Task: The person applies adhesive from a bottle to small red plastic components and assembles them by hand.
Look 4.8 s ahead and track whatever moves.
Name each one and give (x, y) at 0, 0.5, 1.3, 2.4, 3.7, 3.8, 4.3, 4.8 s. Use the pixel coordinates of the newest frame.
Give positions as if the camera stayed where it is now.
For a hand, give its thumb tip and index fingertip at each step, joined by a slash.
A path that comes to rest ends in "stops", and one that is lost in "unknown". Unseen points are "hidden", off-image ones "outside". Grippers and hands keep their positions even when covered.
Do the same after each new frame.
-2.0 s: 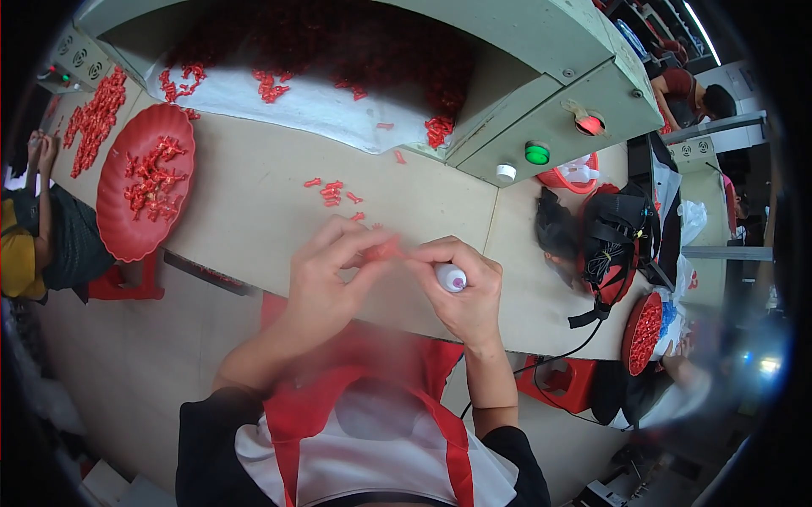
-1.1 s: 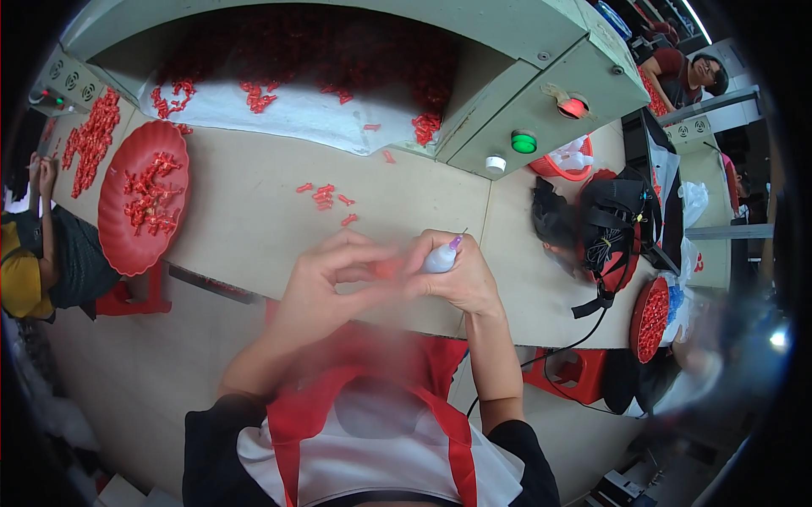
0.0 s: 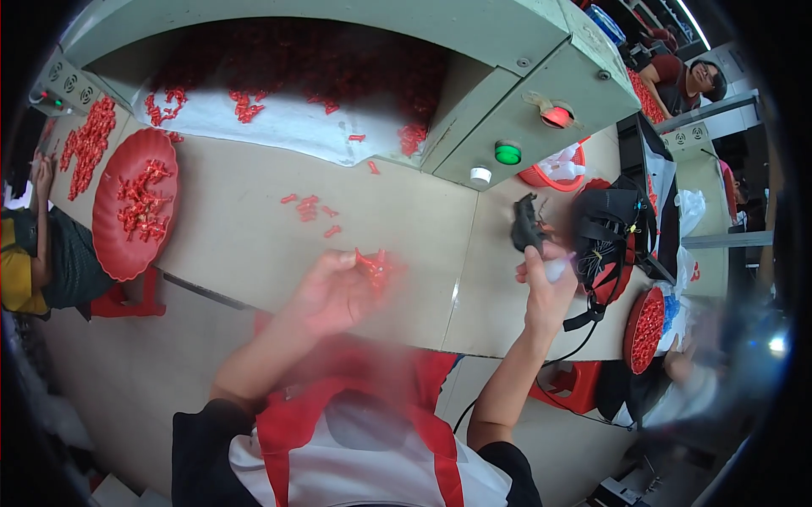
white glue bottle with purple nozzle: (554, 269) (432, 310) (558, 281) (486, 251) (479, 251) (484, 254) (474, 261) (470, 261)
black cloth: (527, 226) (374, 291) (531, 216) stops
red plastic toy figure: (374, 267) (384, 283) (398, 306) hidden hidden hidden hidden hidden
left hand: (348, 252)/(389, 255) (376, 297)/(405, 301) (372, 286)/(409, 297) (179, 188)/(171, 175) (179, 192)/(173, 177) (181, 189)/(176, 175) (174, 195)/(169, 179) (171, 193)/(166, 177)
right hand: (530, 253)/(536, 250) (417, 326)/(415, 303) (527, 262)/(546, 251) (464, 240)/(469, 234) (462, 239)/(465, 236) (465, 241)/(469, 236) (457, 248)/(464, 245) (455, 246)/(462, 243)

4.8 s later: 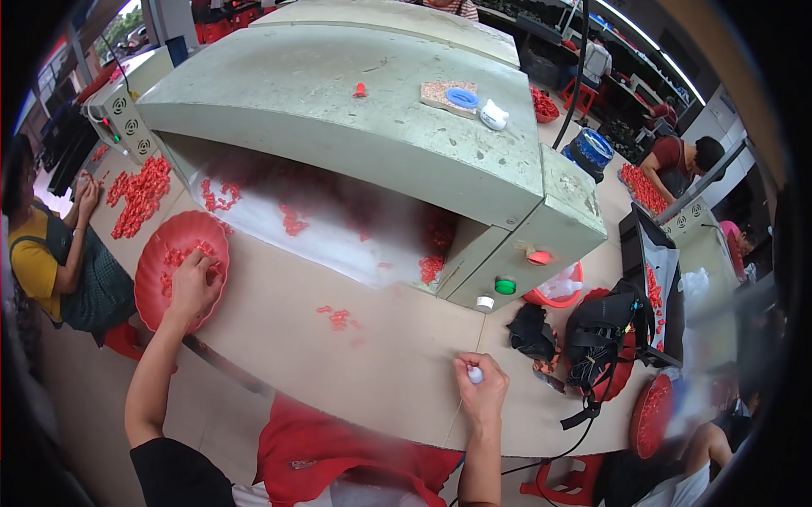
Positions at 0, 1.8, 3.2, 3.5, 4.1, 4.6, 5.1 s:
white glue bottle with purple nozzle: (475, 374) (476, 379) (416, 431) (416, 433) (417, 432) (407, 363) (420, 321)
red plastic toy figure: hidden (382, 327) (369, 367) (369, 365) (368, 370) (326, 341) (330, 347)
left hand: (216, 276)/(213, 261) (358, 317)/(377, 297) (355, 365)/(369, 346) (354, 365)/(370, 345) (354, 368)/(371, 350) (316, 342)/(325, 323) (317, 346)/(328, 330)
right hand: (462, 362)/(468, 359) (451, 379)/(470, 354) (404, 424)/(415, 403) (396, 423)/(409, 405) (403, 427)/(415, 406) (398, 368)/(403, 356) (400, 320)/(402, 311)

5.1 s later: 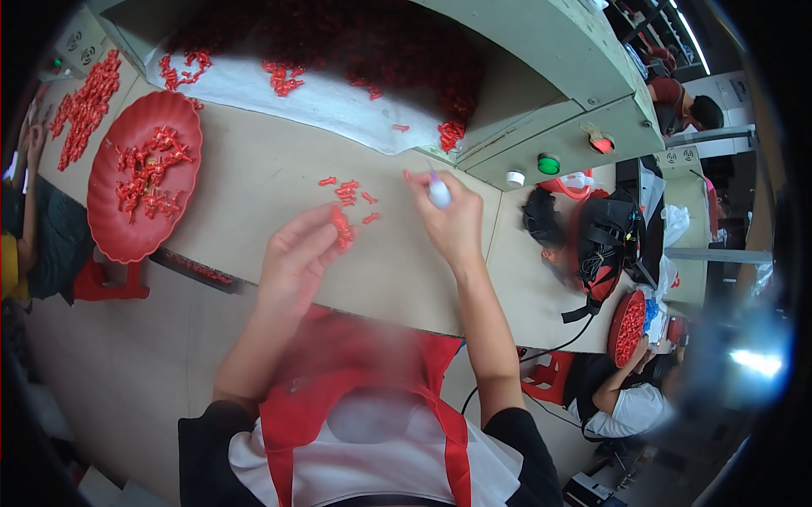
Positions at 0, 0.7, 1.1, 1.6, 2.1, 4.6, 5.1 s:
white glue bottle with purple nozzle: (439, 193) (449, 296) (459, 286) (467, 270) (478, 266) hidden (464, 308)
red plastic toy figure: (341, 227) (406, 246) (405, 251) (401, 270) (410, 272) hidden (381, 234)
left hand: (327, 227)/(337, 206) (394, 254)/(400, 234) (393, 259)/(402, 240) (387, 266)/(406, 253) (392, 268)/(421, 261) unknown
right hand: (416, 190)/(418, 181) (425, 267)/(433, 261) (427, 266)/(433, 260) (426, 276)/(428, 264) (434, 278)/(439, 258) unknown

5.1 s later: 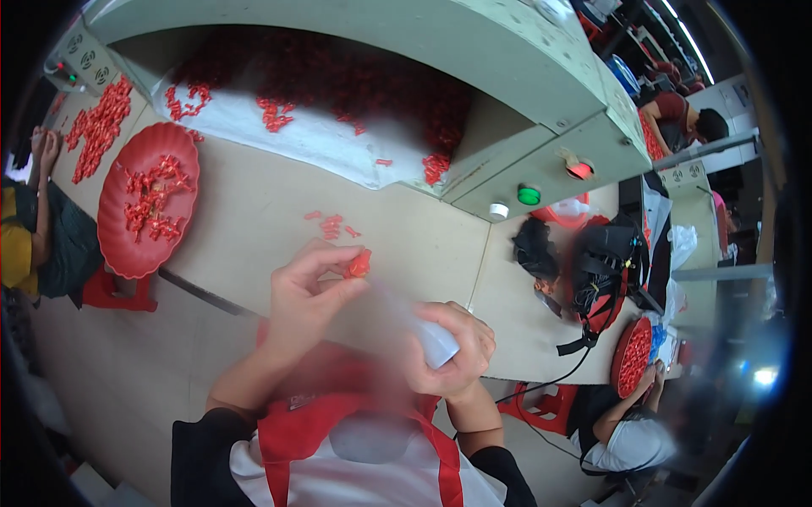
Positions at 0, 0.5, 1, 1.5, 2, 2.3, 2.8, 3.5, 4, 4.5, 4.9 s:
white glue bottle with purple nozzle: (431, 340) (344, 208) (412, 261) (443, 312) (458, 310) (465, 295) (464, 307) (460, 300) (459, 300) (456, 305) (444, 316)
red plastic toy figure: (358, 265) (261, 240) (334, 255) (382, 281) (390, 287) (394, 283) (395, 285) (393, 284) (393, 284) (392, 284) (394, 276)
left hand: (358, 278)/(357, 246) (268, 255)/(262, 230) (334, 275)/(331, 244) (374, 289)/(382, 267) (392, 301)/(399, 272) (395, 296)/(399, 267) (395, 297)/(400, 269) (393, 300)/(397, 269) (391, 298)/(398, 269) (391, 298)/(395, 269) (382, 281)/(401, 273)
right hand: (404, 325)/(421, 302) (338, 217)/(342, 208) (365, 263)/(370, 258) (406, 299)/(412, 289) (424, 302)/(426, 294) (424, 295)/(428, 288) (421, 299)/(426, 293) (420, 299)/(424, 280) (418, 300)/(422, 280) (416, 301)/(421, 285) (407, 311)/(424, 277)

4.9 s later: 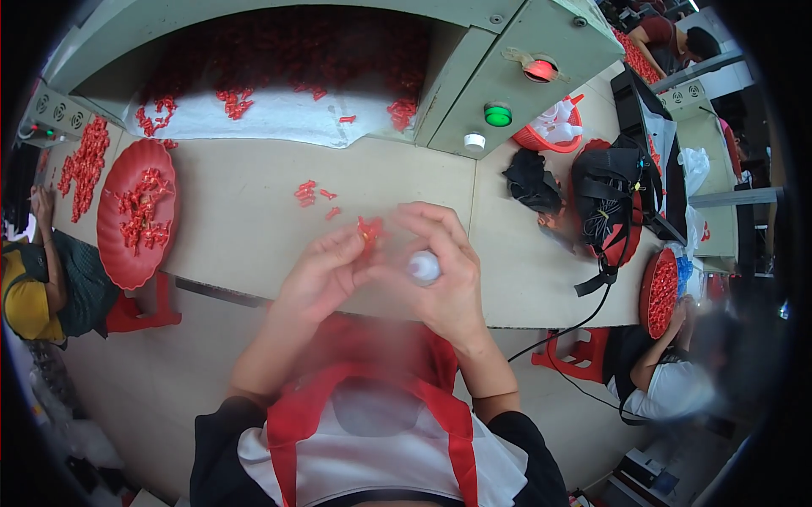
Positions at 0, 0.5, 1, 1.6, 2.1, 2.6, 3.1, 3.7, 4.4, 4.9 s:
white glue bottle with purple nozzle: (424, 266) (400, 271) (425, 261) (438, 245) (459, 243) (455, 317) (445, 317) (443, 313) (387, 193) (386, 119)
red plastic toy figure: (369, 233) (369, 251) (327, 220) hidden hidden hidden hidden hidden hidden hidden
red plastic toy figure: hidden hidden hidden hidden (236, 82) (369, 231) (359, 235) (361, 233) (298, 214) (286, 221)
small red plastic limb piece: (346, 119) (346, 119) (346, 119) (346, 119) (346, 119) (346, 119) (346, 119) (346, 119) (346, 119) (348, 143)
left hand: (356, 240)/(377, 229) (349, 234)/(381, 236) (291, 222)/(321, 209) (155, 149)/(140, 143) (234, 97)/(233, 87) (357, 241)/(367, 212) (350, 246)/(358, 220) (347, 242)/(359, 218) (290, 217)/(293, 196) (272, 223)/(282, 203)
right hand: (384, 266)/(394, 226) (377, 280)/(376, 232) (388, 269)/(387, 221) (407, 249)/(408, 218) (432, 248)/(450, 212) (437, 315)/(456, 280) (426, 310)/(443, 281) (418, 308)/(431, 281) (377, 208)/(385, 184) (359, 134)/(365, 137)

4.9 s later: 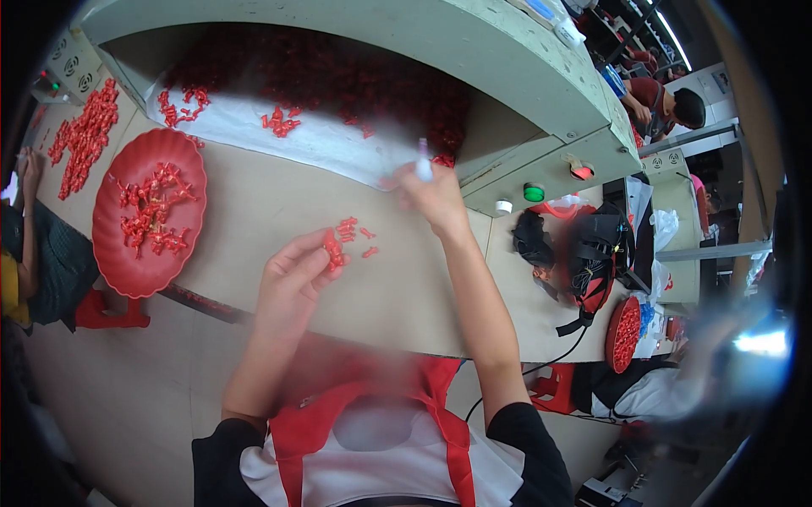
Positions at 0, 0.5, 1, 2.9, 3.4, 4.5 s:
white glue bottle with purple nozzle: (424, 167) (394, 256) (391, 254) (480, 284) (455, 274) (575, 330)
red plastic toy figure: (334, 252) (261, 205) (276, 243) (418, 285) (404, 283) (356, 352)
small red plastic limb piece: (388, 184) (325, 265) (343, 262) hidden hidden hidden
left hand: (321, 253)/(330, 233) (249, 213)/(252, 196) (261, 251)/(269, 228) (414, 285)/(420, 273) (398, 293)/(408, 276) (329, 379)/(376, 328)
right hand: (398, 177)/(400, 180) (375, 256)/(376, 251) (356, 267)/(348, 265) (440, 284)/(439, 282) (420, 281)/(420, 275) (563, 359)/(551, 329)

